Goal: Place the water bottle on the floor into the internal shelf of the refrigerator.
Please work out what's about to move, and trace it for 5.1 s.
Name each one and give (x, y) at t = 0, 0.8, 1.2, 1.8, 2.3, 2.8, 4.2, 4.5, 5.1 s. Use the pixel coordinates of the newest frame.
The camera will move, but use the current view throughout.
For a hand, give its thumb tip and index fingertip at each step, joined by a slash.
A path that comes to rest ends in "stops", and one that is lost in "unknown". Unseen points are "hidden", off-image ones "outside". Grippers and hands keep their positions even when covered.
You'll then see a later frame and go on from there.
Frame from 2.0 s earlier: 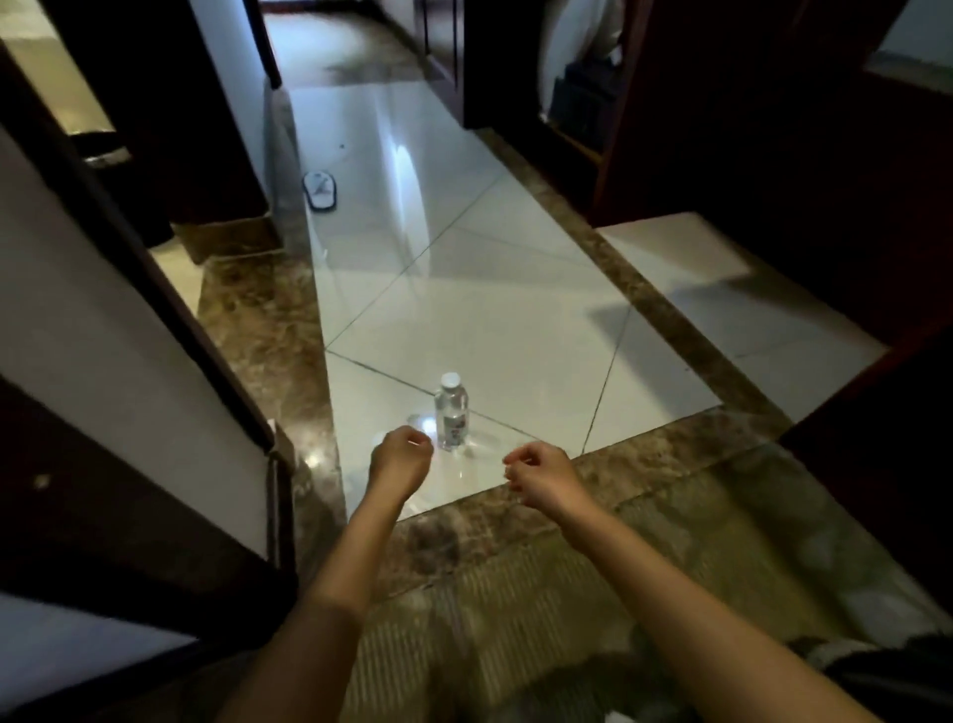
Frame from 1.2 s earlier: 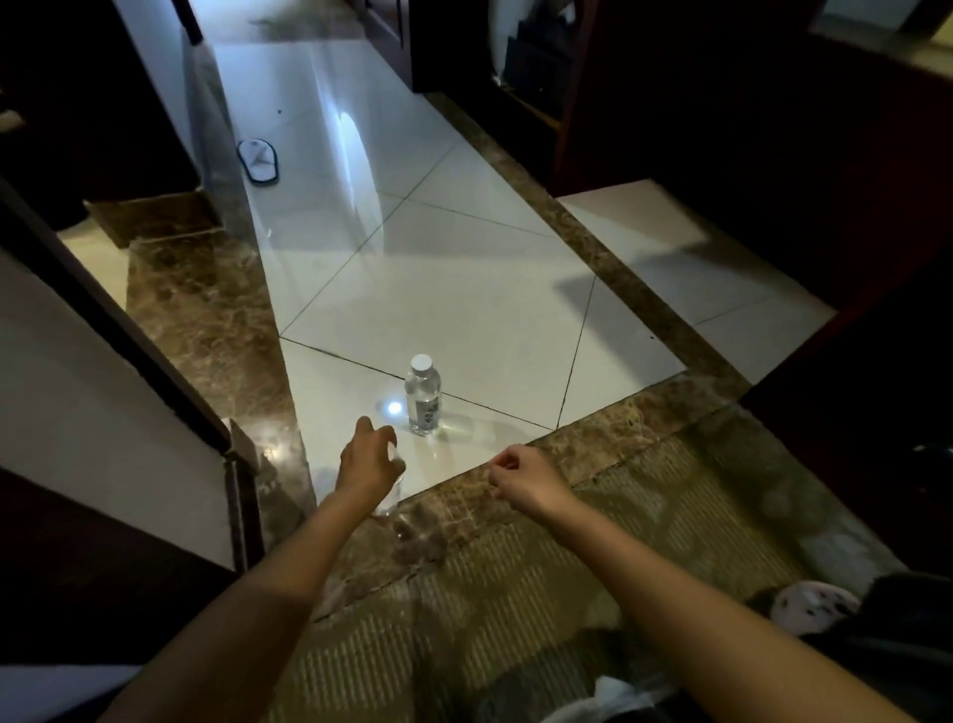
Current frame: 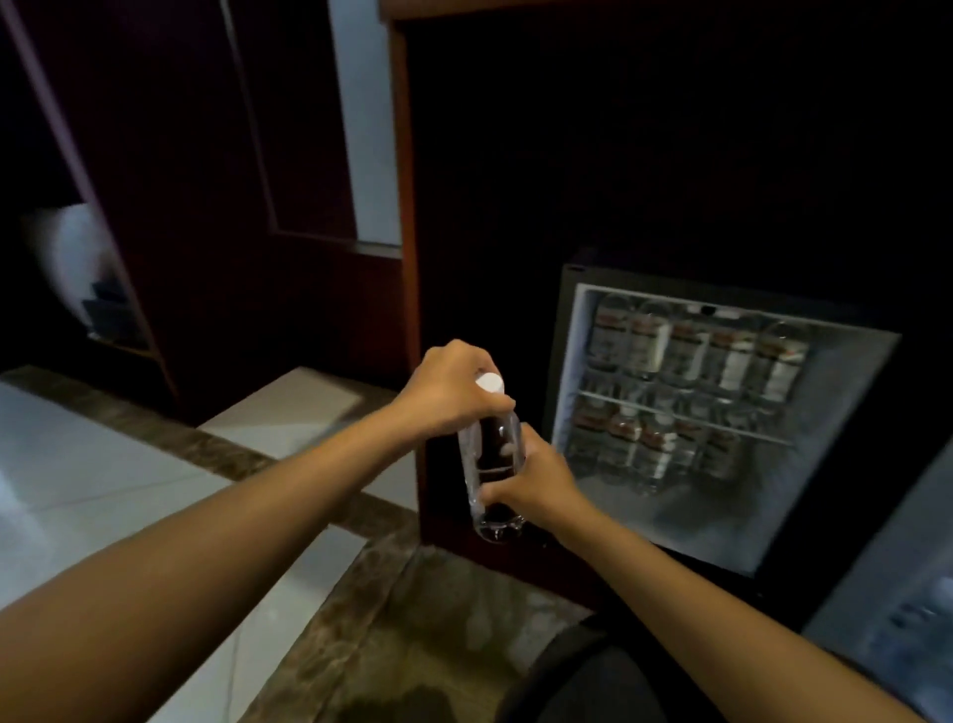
clear water bottle with white cap: (493, 462) (680, 480) (707, 473) (695, 457) stops
clear water bottle with white cap: hidden hidden hidden hidden hidden hidden outside outside (205, 713)
left hand: (518, 398)/(507, 388) (676, 457)/(683, 446) (661, 464)/(665, 458) (650, 454)/(668, 457) (612, 492)/(617, 493) (444, 478)/(459, 488) outside outside (213, 676)/(203, 655)
right hand: (474, 491)/(491, 426) (659, 493)/(668, 468) (687, 485)/(701, 465) (670, 465)/(697, 454) (668, 508)/(677, 506) (522, 465)/(512, 457) outside outside outside/(254, 694)

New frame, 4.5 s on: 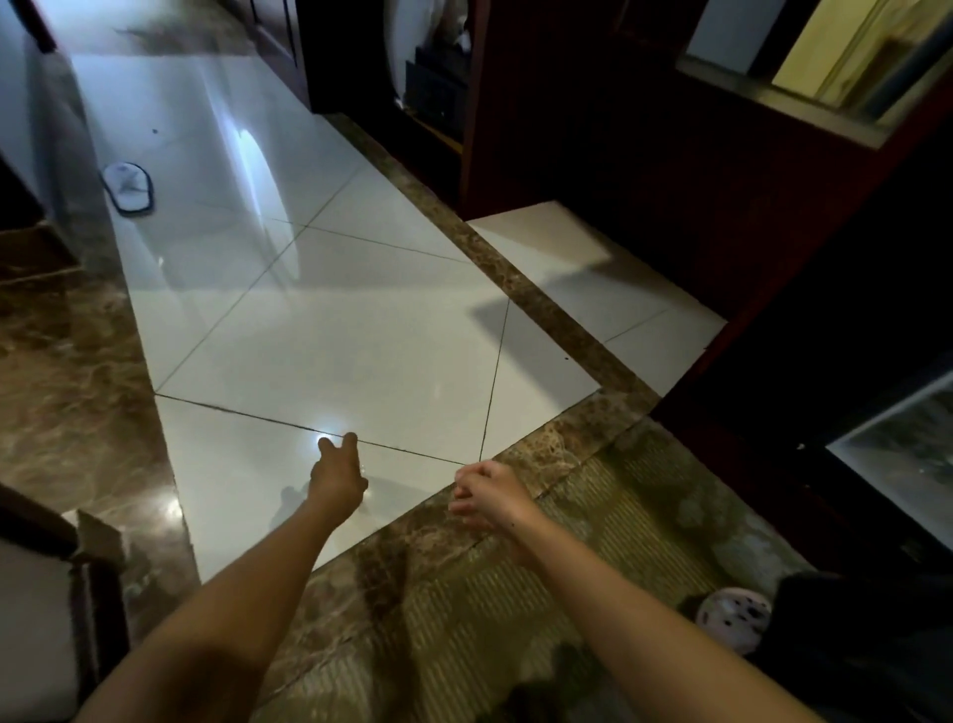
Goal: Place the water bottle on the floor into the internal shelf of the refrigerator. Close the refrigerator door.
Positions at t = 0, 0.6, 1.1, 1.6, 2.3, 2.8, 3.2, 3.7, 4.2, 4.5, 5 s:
clear water bottle with white cap: (345, 484) (587, 452) outside outside outside outside outside outside outside hidden hidden
left hand: (358, 478)/(350, 449) (617, 429)/(610, 409) outside outside outside outside outside outside outside unknown
right hand: (458, 477)/(451, 479) (624, 489)/(614, 459) outside outside outside outside outside outside outside unknown

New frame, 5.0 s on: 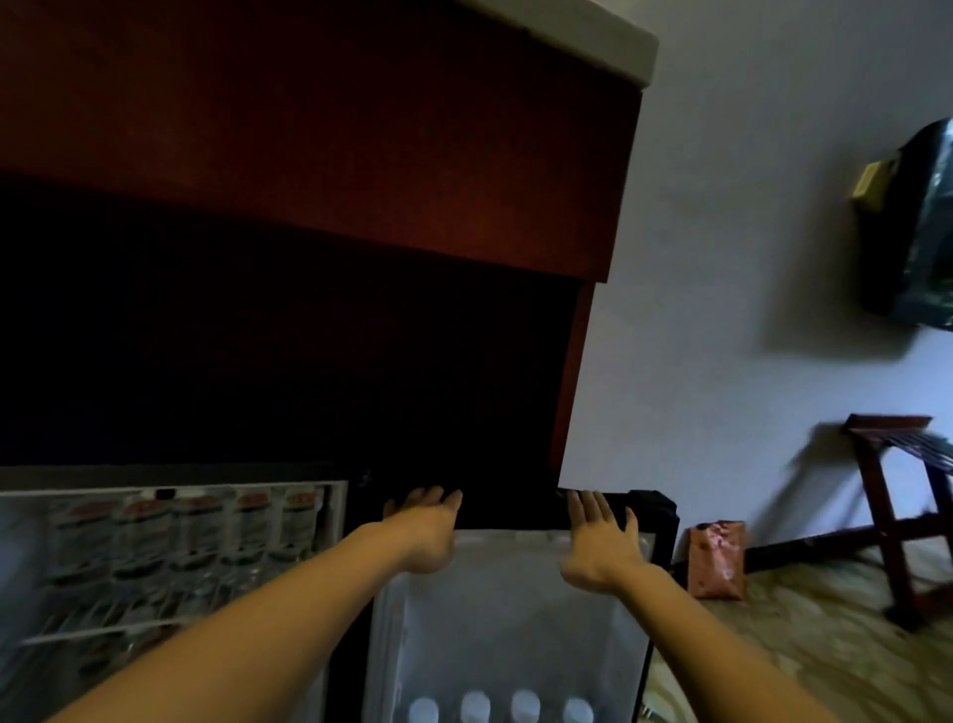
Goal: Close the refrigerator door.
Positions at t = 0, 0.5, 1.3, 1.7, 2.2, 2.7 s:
black mini fridge door: (518, 626) (518, 697) outside outside (177, 697) (223, 646)
left hand: (451, 530)/(457, 480) (461, 599)/(462, 521) outside outside outside outside
right hand: (562, 554)/(573, 484) (566, 603)/(574, 543) outside outside/(29, 698) (57, 617)/outside (65, 558)/(34, 475)

